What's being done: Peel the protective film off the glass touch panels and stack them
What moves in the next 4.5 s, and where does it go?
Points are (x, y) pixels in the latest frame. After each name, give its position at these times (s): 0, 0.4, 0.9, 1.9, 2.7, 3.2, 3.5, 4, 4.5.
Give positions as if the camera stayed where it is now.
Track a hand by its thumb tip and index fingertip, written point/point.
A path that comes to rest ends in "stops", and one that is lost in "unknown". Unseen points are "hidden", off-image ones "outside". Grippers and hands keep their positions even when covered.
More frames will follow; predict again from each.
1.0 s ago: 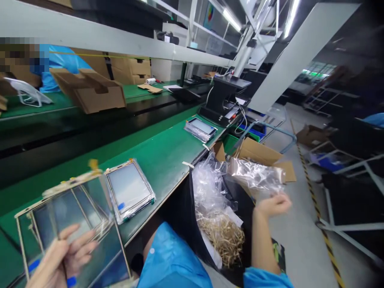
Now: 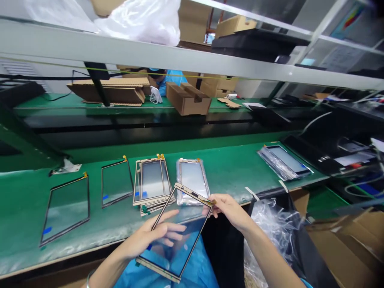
glass touch panel: (176, 232) (163, 235) (157, 248) (158, 247) (162, 219) (164, 183) (164, 190) (159, 181) (159, 191)
tan adhesive backing strip: (157, 270) (134, 271) (121, 280) (119, 274) (140, 251) (166, 214) (170, 226) (166, 213) (223, 150)
left hand: (168, 225)/(178, 213) (159, 230)/(171, 217) (159, 241)/(172, 230) (161, 239)/(175, 229) (161, 207)/(169, 201) (158, 187)/(160, 175) (155, 194)/(159, 180) (158, 190)/(158, 177) (155, 199)/(156, 182)
right hand: (208, 195)/(205, 211) (196, 202)/(194, 210) (185, 202)/(184, 208) (192, 204)/(188, 207) (219, 237)/(216, 246) (252, 233)/(251, 240) (190, 213)/(189, 214) (180, 214)/(179, 222) (217, 167)/(218, 168)

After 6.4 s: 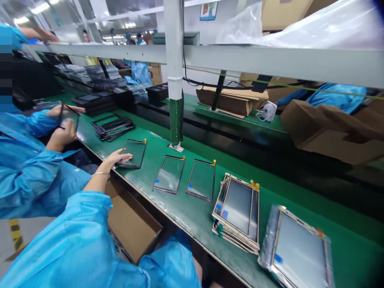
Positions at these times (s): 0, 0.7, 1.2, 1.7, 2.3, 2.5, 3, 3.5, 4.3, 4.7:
glass touch panel: (132, 154) (170, 162) (170, 162) (170, 162) (170, 162) (170, 162) (170, 162) (170, 162) (170, 162) hidden
glass touch panel: (300, 251) (300, 251) (300, 251) (300, 251) (300, 251) (300, 251) (300, 251) (300, 251) (363, 277) outside
clear protective film: hidden hidden hidden hidden hidden hidden hidden hidden (375, 272) outside
left hand: (131, 150)/(129, 150) (277, 246)/(276, 236) (287, 237)/(277, 233) (291, 232)/(282, 228) (341, 260)/(332, 253) (314, 238)/(309, 230) (298, 208)/(293, 202) (308, 208)/(303, 201) (370, 269)/(354, 253) outside

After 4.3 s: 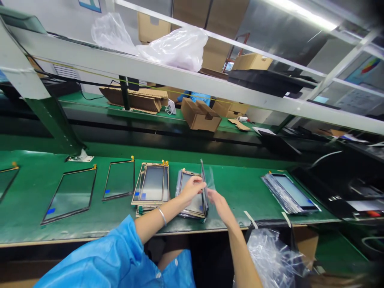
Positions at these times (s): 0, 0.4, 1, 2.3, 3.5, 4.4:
left hand: (206, 183)/(203, 179) (216, 179)/(213, 182) (210, 179)/(207, 185) (215, 184)/(209, 189) (213, 194)/(207, 191) (212, 195)/(205, 196)
right hand: (211, 191)/(202, 191) (214, 188)/(213, 193) (217, 189)/(220, 196) (211, 187)/(217, 195) (210, 188)/(213, 193) (208, 184)/(211, 194)

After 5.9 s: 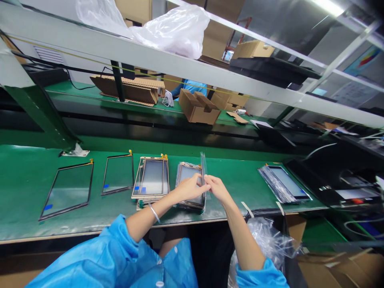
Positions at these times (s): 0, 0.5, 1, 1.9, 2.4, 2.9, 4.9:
glass touch panel: (203, 179) (199, 177) (181, 180) hidden hidden (183, 223) hidden
clear protective film: (205, 176) (200, 174) (267, 197) hidden hidden hidden hidden
clear protective film: hidden hidden (181, 180) (186, 210) outside hidden hidden
left hand: (208, 187)/(204, 178) (202, 172)/(206, 181) (177, 188)/(176, 180) unknown
right hand: (204, 175)/(208, 186) (194, 171)/(198, 183) (267, 194)/(256, 193) (203, 206)/(201, 213) outside unknown

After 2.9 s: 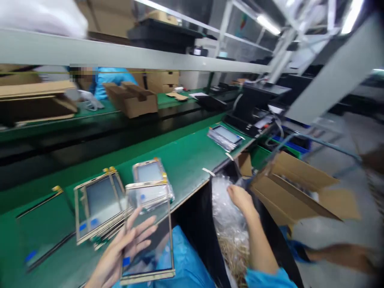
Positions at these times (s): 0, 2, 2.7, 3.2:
glass touch panel: (148, 232) hidden (155, 253) (155, 211)

